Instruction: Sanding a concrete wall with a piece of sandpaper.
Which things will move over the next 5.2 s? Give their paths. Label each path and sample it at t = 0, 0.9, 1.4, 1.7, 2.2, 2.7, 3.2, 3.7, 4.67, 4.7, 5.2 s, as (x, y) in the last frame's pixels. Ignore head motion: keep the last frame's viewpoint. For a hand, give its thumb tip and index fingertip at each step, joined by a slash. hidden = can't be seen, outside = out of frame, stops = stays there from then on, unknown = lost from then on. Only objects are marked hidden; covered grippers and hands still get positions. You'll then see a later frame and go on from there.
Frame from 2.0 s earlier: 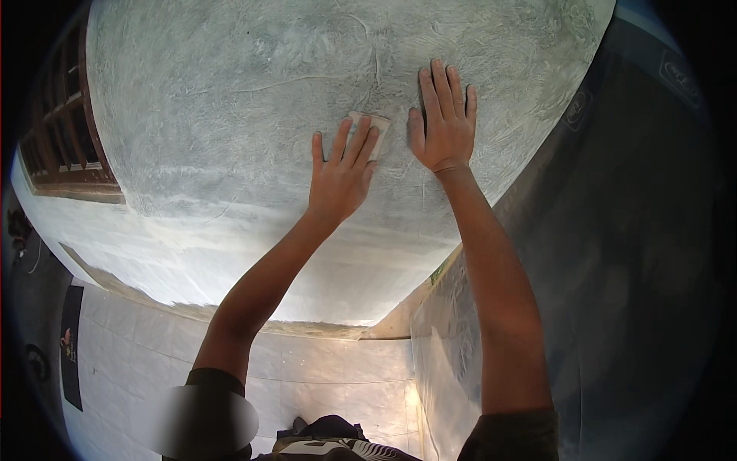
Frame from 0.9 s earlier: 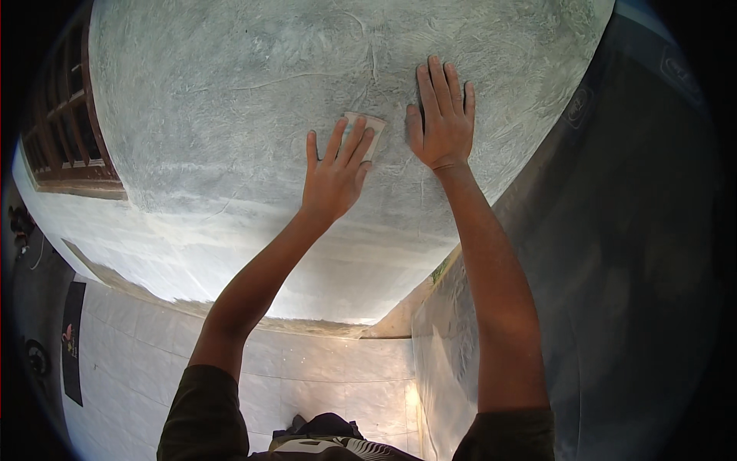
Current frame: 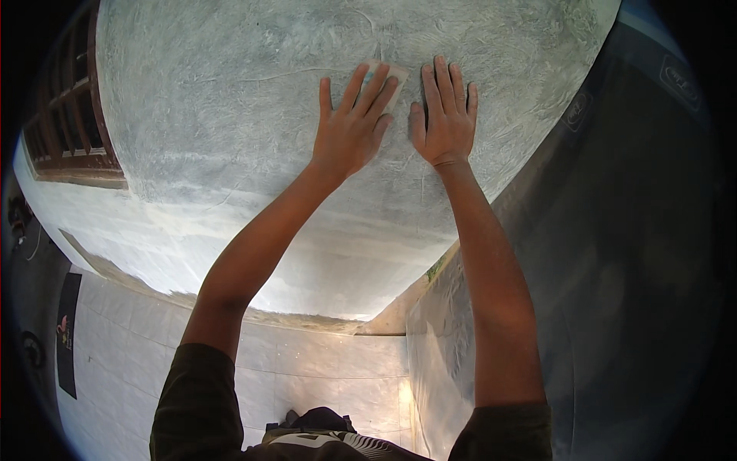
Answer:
folded piece of sandpaper: (380, 88) (380, 81) (374, 126) (375, 121) (392, 73) (383, 70) (373, 127) (368, 115) (383, 96) (387, 82) (392, 80)
left hand: (385, 116)/(391, 78) (384, 125)/(389, 86) (382, 146)/(388, 111) (383, 140)/(390, 106) (396, 111)/(402, 72) (389, 115)/(395, 78) (378, 158)/(385, 124) (382, 135)/(380, 98) (392, 127)/(387, 86) (396, 117)/(391, 76) (401, 119)/(399, 78)
right hand: (414, 103)/(421, 67) (414, 100)/(421, 64) (414, 101)/(421, 65) (418, 101)/(423, 65) (421, 101)/(433, 65) (418, 105)/(429, 70) (419, 109)/(431, 75) (418, 113)/(427, 82) (423, 117)/(431, 88) (422, 116)/(429, 87) (422, 122)/(431, 91)

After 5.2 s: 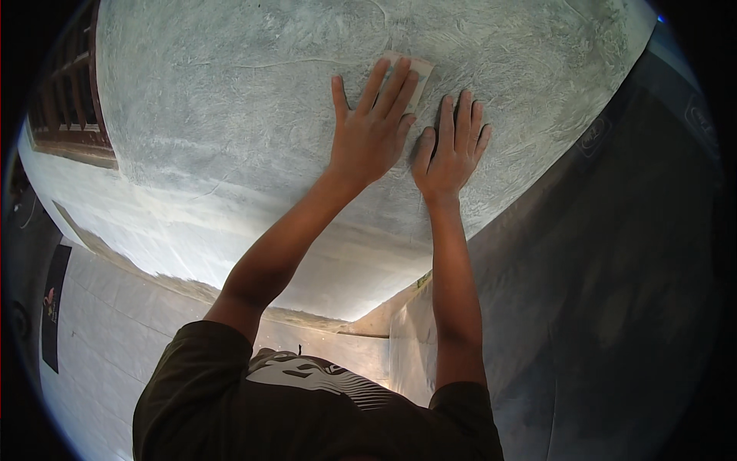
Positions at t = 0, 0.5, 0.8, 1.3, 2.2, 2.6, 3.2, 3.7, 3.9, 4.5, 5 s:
folded piece of sandpaper: (404, 82) (385, 123) (386, 117) (402, 94) (406, 84) (401, 93) (413, 57) (402, 82) (404, 89) (390, 120) (404, 90)
left hand: (410, 124)/(412, 80) (395, 140)/(397, 100) (403, 135)/(404, 94) (406, 126)/(409, 85) (407, 126)/(416, 86) (401, 132)/(410, 92) (414, 100)/(427, 59) (407, 122)/(413, 81) (403, 129)/(414, 89) (397, 142)/(404, 103) (403, 124)/(413, 85)
right hand: (432, 130)/(445, 98) (426, 140)/(438, 108) (424, 149)/(435, 119) (422, 155)/(433, 125) (418, 160)/(430, 131) (420, 155)/(432, 124) (429, 135)/(439, 103) (431, 139)/(440, 106) stops

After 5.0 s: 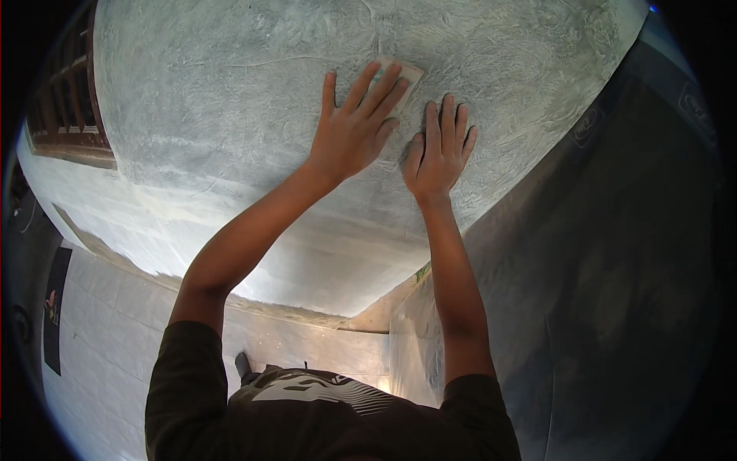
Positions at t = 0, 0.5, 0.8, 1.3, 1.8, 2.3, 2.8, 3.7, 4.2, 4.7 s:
folded piece of sandpaper: (393, 84) (386, 57) (393, 59) (389, 82) (374, 126) (393, 74) (379, 84) (384, 93) (387, 98) (386, 74)
left hand: (393, 117)/(402, 78) (390, 109)/(398, 66) (394, 108)/(404, 65) (388, 131)/(396, 91) (378, 154)/(388, 117) (397, 125)/(401, 83) (399, 124)/(394, 80) unknown
right hand: (420, 135)/(428, 103) (419, 136)/(426, 103) (420, 136)/(428, 103) (420, 137)/(428, 105) (418, 136)/(426, 105) (419, 136)/(428, 105) (423, 131)/(425, 97) (429, 108)/(426, 77) (428, 109)/(428, 76) (429, 107)/(435, 71)

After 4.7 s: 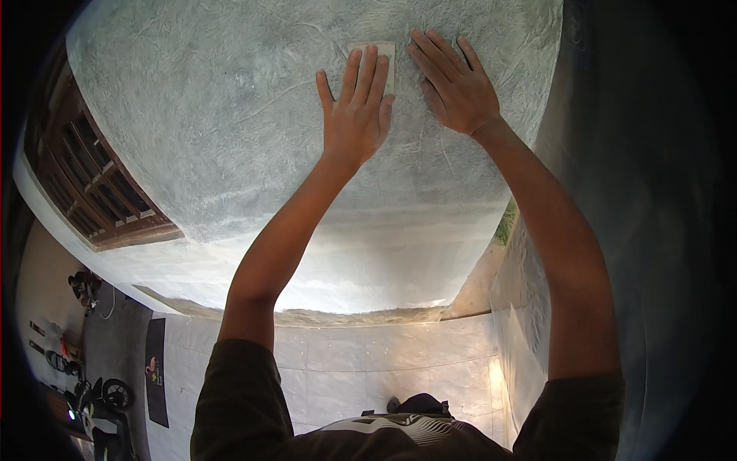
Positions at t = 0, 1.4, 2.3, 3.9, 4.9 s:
folded piece of sandpaper: (371, 70) (366, 55) hidden (374, 106) (373, 89)
left hand: (390, 107)/(388, 70) (387, 91)/(384, 52) unknown
right hand: (424, 81)/(408, 48) (430, 77)/(428, 38) (429, 76)/(426, 39) (429, 81)/(425, 43) (429, 88)/(425, 52)

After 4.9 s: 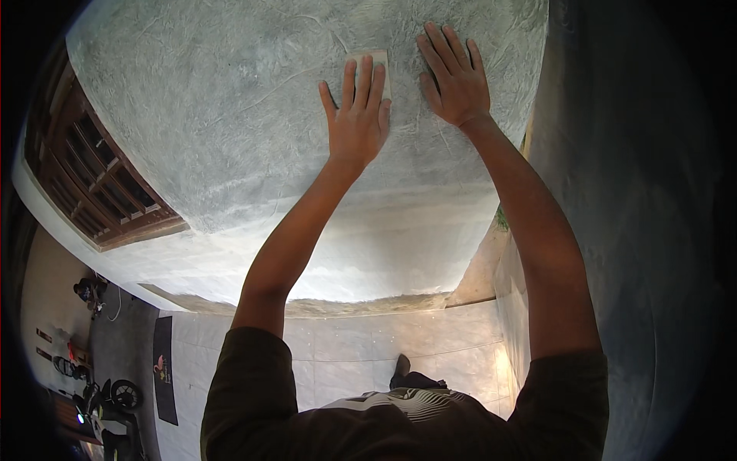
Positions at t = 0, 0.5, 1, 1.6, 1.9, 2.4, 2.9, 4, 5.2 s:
folded piece of sandpaper: (367, 76) (368, 96) (368, 54) (366, 56) (365, 57) (365, 89) (357, 53) (351, 50) (357, 52)
left hand: (386, 109)/(379, 75) (386, 112)/(380, 79) (390, 87)/(384, 52) unknown
right hand: (421, 73)/(414, 38) (418, 75)/(411, 41) (421, 74)/(414, 42) (420, 96)/(417, 63) stops

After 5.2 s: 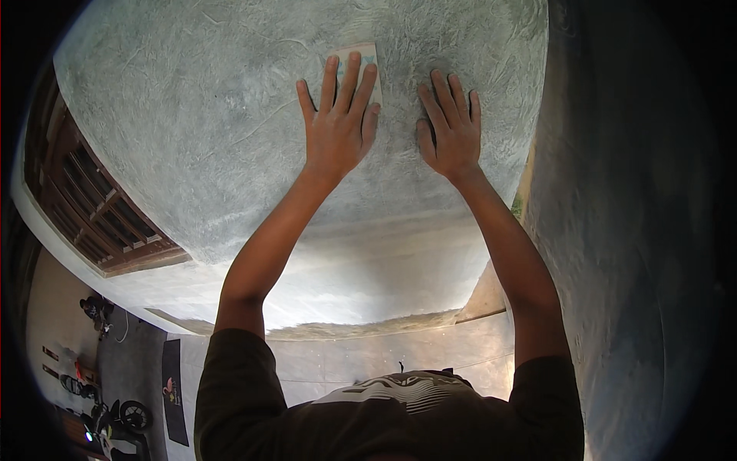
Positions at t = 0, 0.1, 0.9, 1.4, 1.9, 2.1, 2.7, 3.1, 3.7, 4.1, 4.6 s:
folded piece of sandpaper: (355, 73) (380, 124) (407, 88) (412, 120) (416, 83) (413, 127) (412, 67) (413, 101) (421, 68) (418, 81) (406, 122)
left hand: (377, 114)/(375, 77) (385, 146)/(390, 112) (367, 117)/(375, 73) (359, 106)/(371, 66) (366, 104)/(375, 63) (365, 105)/(375, 64) (369, 102)/(384, 67) (370, 101)/(385, 68) (365, 100)/(383, 68) stops
right hand: (422, 120)/(421, 88) (422, 120)/(420, 87) (365, 138)/(399, 90) (373, 145)/(399, 105) (370, 127)/(405, 83) (370, 153)/(404, 114) (365, 117)/(402, 74) (371, 141)/(405, 100) (374, 118)/(408, 76) (370, 128)/(407, 86) (366, 143)/(397, 103)

